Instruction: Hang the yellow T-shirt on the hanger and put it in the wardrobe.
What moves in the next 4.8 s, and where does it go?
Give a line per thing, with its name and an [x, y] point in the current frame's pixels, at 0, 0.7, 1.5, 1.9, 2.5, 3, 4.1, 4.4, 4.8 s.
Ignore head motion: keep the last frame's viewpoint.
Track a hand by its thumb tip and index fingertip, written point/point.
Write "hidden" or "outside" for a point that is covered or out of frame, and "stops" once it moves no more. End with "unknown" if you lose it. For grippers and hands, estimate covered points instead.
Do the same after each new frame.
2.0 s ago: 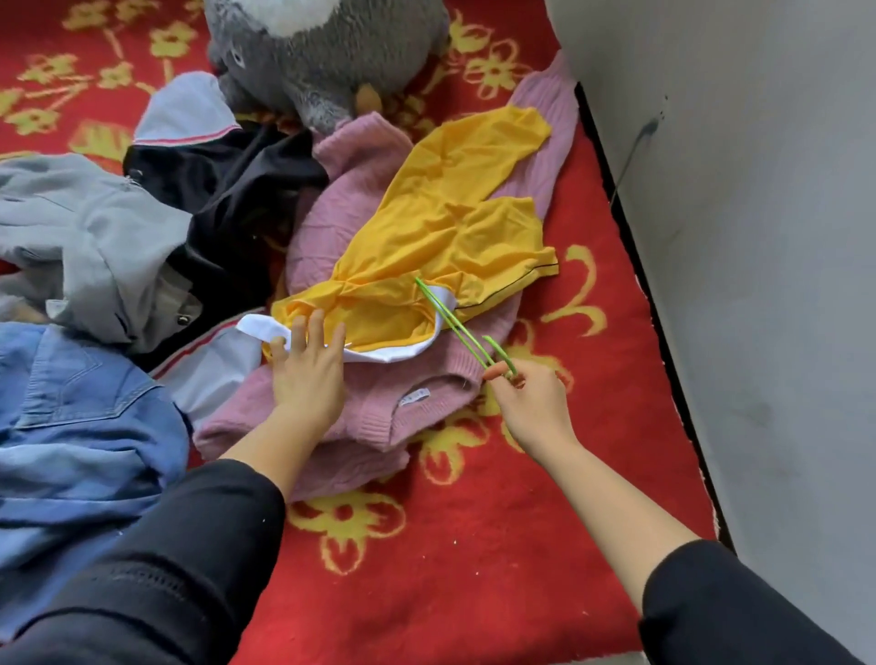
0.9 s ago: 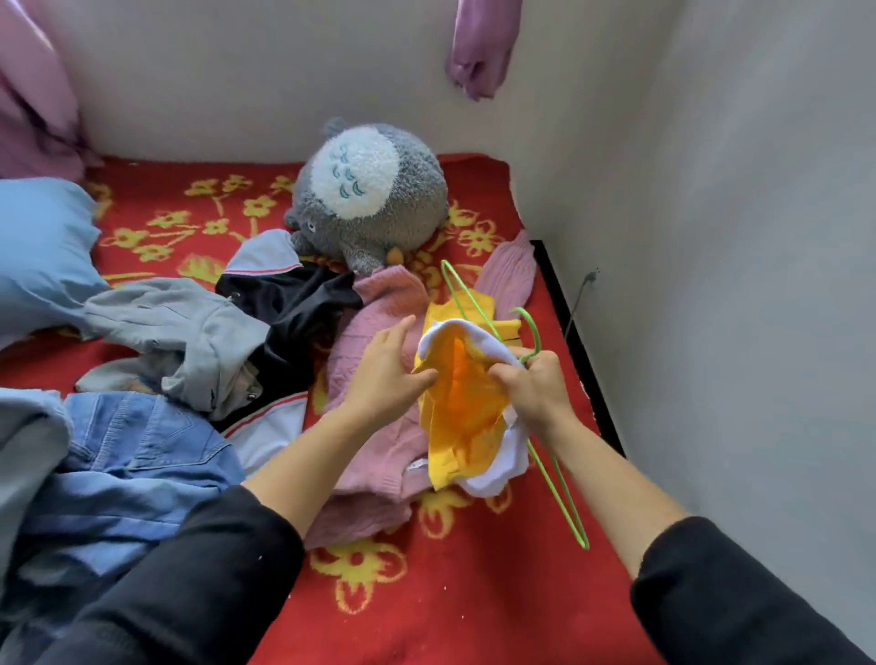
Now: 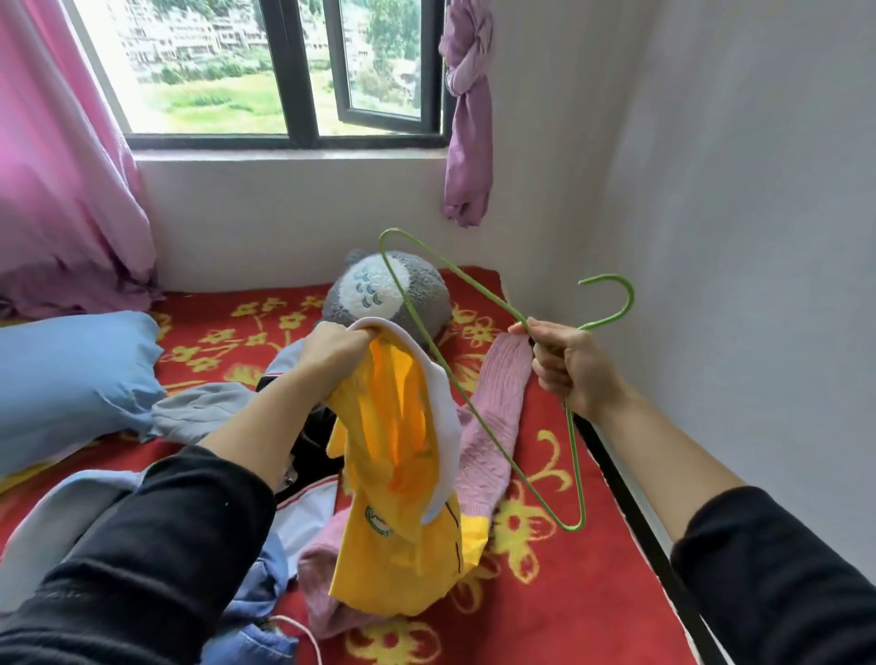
yellow polo T-shirt: [394, 473] [425, 503] [410, 518] [409, 522] [413, 513] [393, 459] outside hidden hidden
green wire hanger: [506, 370] [490, 437] [453, 447] [432, 452] [396, 417] [350, 315] hidden hidden hidden
left hand: [375, 326]/[365, 351] [444, 388]/[418, 402] [394, 391]/[371, 397] [366, 399]/[343, 407] [340, 397]/[328, 421] [301, 338]/[300, 373] unknown
right hand: [529, 324]/[513, 334] [474, 387]/[475, 406] [459, 459]/[446, 427] [465, 464]/[469, 464] [536, 434]/[528, 429] [423, 317]/[424, 311] unknown

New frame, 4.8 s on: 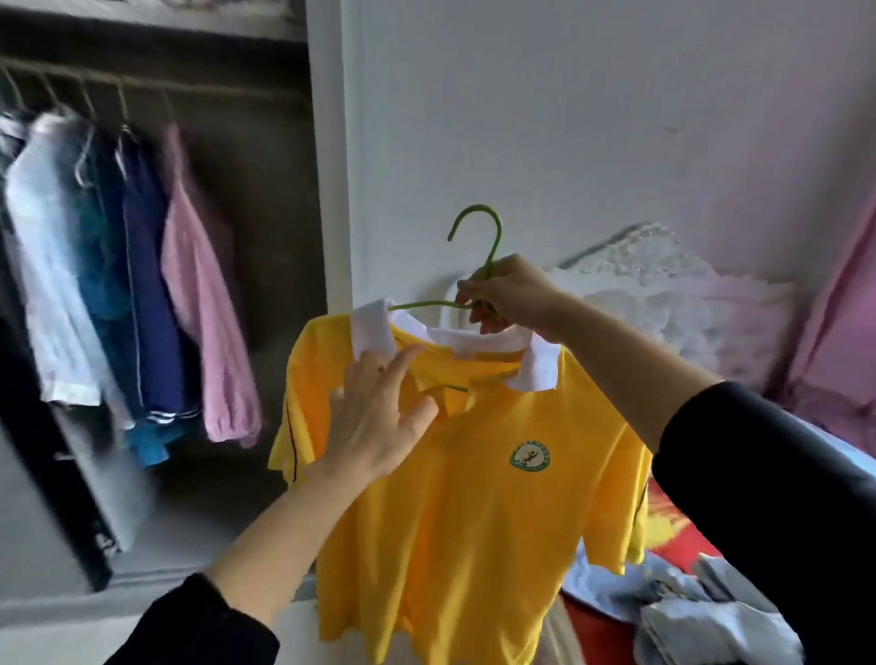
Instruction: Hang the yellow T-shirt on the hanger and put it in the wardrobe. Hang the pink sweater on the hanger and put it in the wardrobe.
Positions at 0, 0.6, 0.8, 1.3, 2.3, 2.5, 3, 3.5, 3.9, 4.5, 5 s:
yellow polo T-shirt: [458, 507] [320, 387] [304, 357] [283, 275] [208, 168] [206, 177] [198, 182] stops
green wire hanger: [465, 302] [296, 234] [286, 216] [259, 191] [215, 99] [204, 106] [189, 115] stops
green wire hanger: hidden hidden hidden [328, 150] [328, 150] [328, 150] [328, 150] [328, 150] [327, 162] [294, 174] [309, 249]
left hand: [435, 391]/[421, 344] [321, 350]/[298, 356] [305, 339]/[283, 334] [235, 239]/[242, 242] [183, 107]/[179, 68] [180, 104]/[177, 67] [182, 96]/[183, 75] [245, 104]/[239, 77] [247, 106]/[241, 79] [255, 118]/[242, 82] [273, 168]/[283, 160]
right hand: [462, 284]/[462, 304] [292, 226]/[300, 246] [290, 213]/[300, 234] [266, 190]/[269, 200] [225, 105]/[226, 106] [218, 120]/[216, 116] [222, 119]/[228, 124] [308, 133]/[313, 122] [317, 131]/[323, 128] [277, 137]/[276, 149] [293, 206]/[294, 220]

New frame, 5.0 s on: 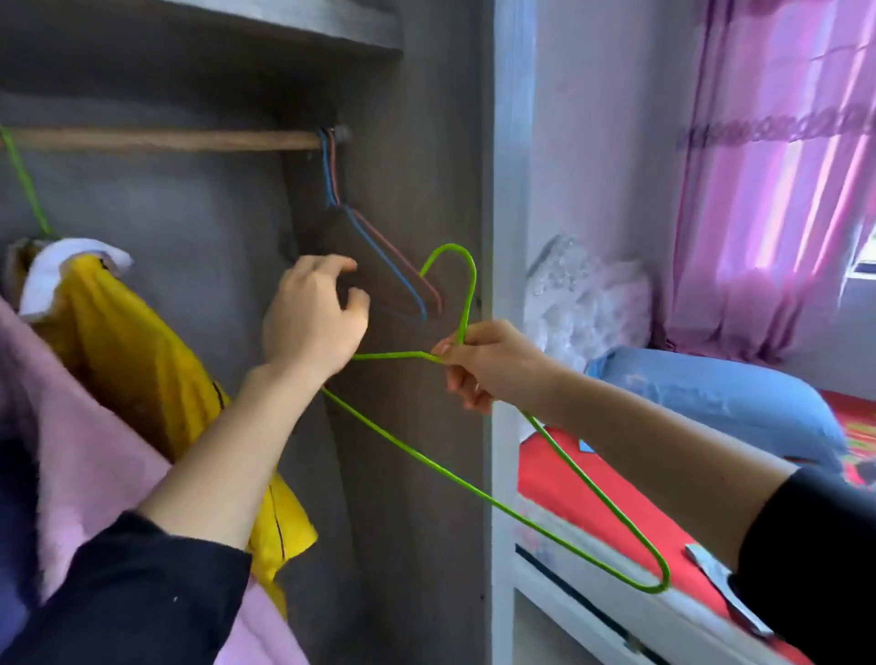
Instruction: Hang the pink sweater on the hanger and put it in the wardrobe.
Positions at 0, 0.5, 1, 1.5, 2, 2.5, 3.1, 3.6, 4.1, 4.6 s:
green wire hanger: [472, 411] outside outside outside outside outside outside outside outside outside
left hand: [354, 285]/[352, 263] outside outside outside outside outside outside outside outside outside
right hand: [439, 348]/[438, 370] outside outside outside outside outside outside outside outside outside

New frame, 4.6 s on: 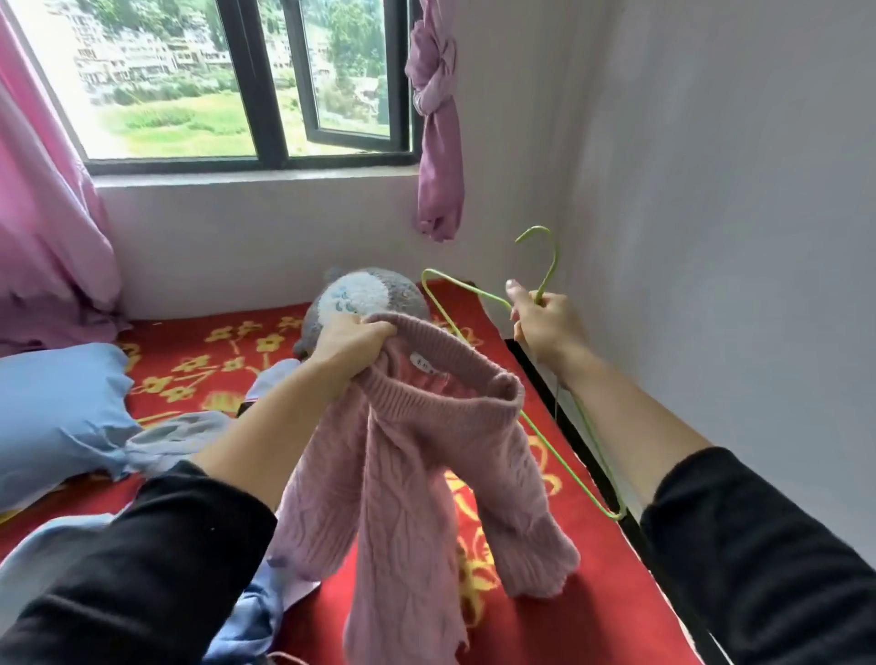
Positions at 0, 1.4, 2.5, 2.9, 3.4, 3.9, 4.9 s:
pink knit sweater: [418, 480] [404, 504] [415, 516] [436, 505] [441, 488] outside hidden
green wire hanger: [534, 370] [442, 395] [470, 406] [464, 345] [452, 281] outside hidden
left hand: [392, 327]/[390, 341] [341, 347]/[364, 361] [382, 388]/[367, 409] [341, 375]/[340, 360] [307, 357]/[295, 357] unknown
right hand: [503, 284]/[514, 317] [479, 394]/[484, 414] [484, 382]/[494, 386] [456, 325]/[470, 343] [407, 224]/[471, 282] outside unknown

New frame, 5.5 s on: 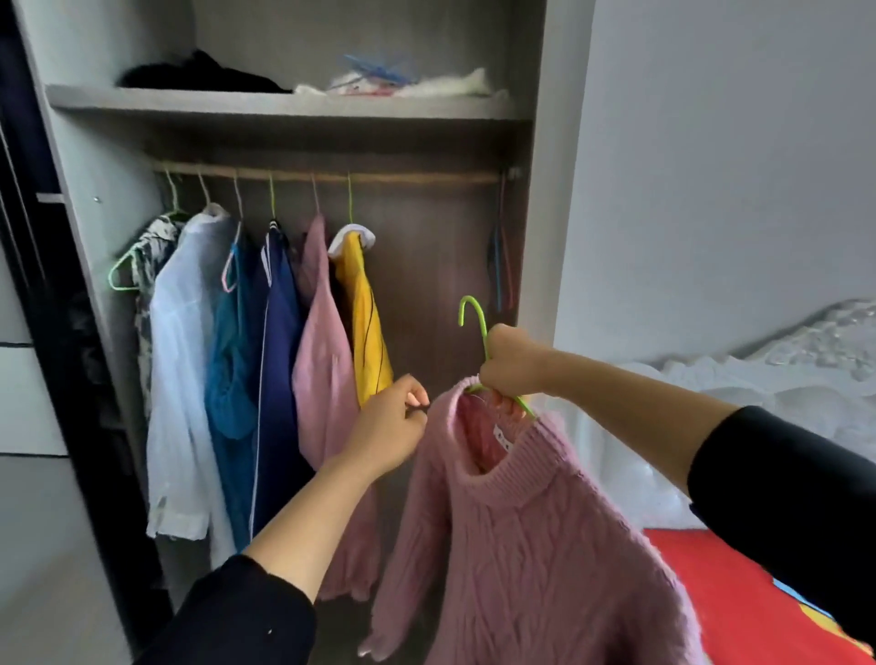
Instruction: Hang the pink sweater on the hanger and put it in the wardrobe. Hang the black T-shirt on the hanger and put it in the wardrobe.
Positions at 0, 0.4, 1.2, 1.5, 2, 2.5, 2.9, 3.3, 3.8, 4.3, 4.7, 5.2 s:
pink knit sweater: [527, 562] [455, 432] [411, 285] [411, 291] [396, 291] [396, 291] [396, 291] [396, 291] [396, 291] hidden hidden hidden
green wire hanger: [486, 370] [398, 287] [367, 180] [361, 190] [358, 208] [358, 208] [358, 208] [358, 208] [358, 208] hidden hidden hidden
blue wire hanger: [497, 261] [497, 261] [497, 261] [497, 261] [497, 261] [496, 255] [467, 241] [460, 281] [499, 362] outside hidden hidden
left hand: [415, 412]/[428, 405] [381, 303]/[391, 294] [365, 207]/[357, 162] [365, 207]/[357, 164] [385, 183]/[377, 167] [397, 193]/[389, 170] [397, 194]/[391, 170] [409, 203]/[397, 171] [453, 258]/[462, 245] outside unknown
right hand: [493, 373]/[497, 381] [441, 306]/[439, 310] [399, 195]/[404, 197] [389, 212]/[391, 213] [436, 212]/[443, 210] [489, 220]/[491, 211] [452, 198]/[462, 200] [442, 231]/[444, 240] [484, 302]/[479, 308] outside unknown

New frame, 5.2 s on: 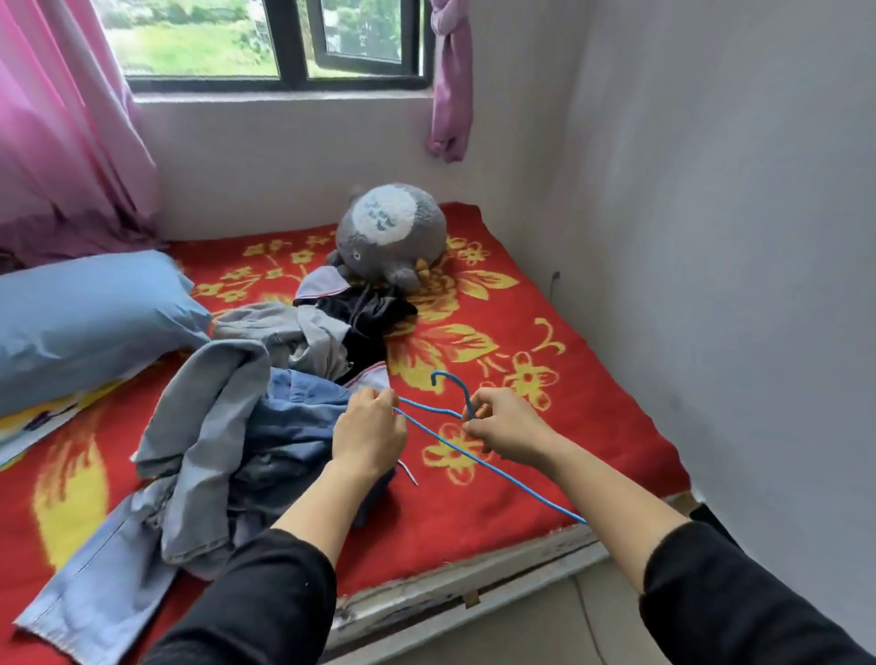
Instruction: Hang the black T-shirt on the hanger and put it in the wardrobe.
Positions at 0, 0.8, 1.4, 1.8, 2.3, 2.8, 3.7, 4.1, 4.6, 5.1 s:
black T-shirt with white sleeves: [363, 318] [363, 318] [383, 319] [416, 338] [451, 384] [457, 358] [470, 313] [469, 289] [447, 293] [441, 310]
blue wire hanger: [472, 439] [447, 325] [463, 352] [484, 360] [498, 357] [452, 364] [452, 242] [539, 248] [506, 174] [477, 91]
left hand: [394, 411]/[392, 401] [393, 330]/[385, 324] [422, 331]/[424, 332] [456, 334]/[460, 344] [390, 386]/[370, 380] [428, 354]/[430, 357] [423, 316]/[431, 321] [427, 200]/[421, 229] [440, 158]/[427, 188] [424, 169]/[428, 184]
right hand: [470, 425]/[467, 424] [452, 314]/[460, 314] [452, 315]/[453, 327] [461, 331]/[460, 331] [479, 351]/[480, 351] [424, 377]/[429, 375] [487, 237]/[491, 226] [507, 222]/[516, 232] [552, 115]/[535, 135] [530, 86]/[530, 104]

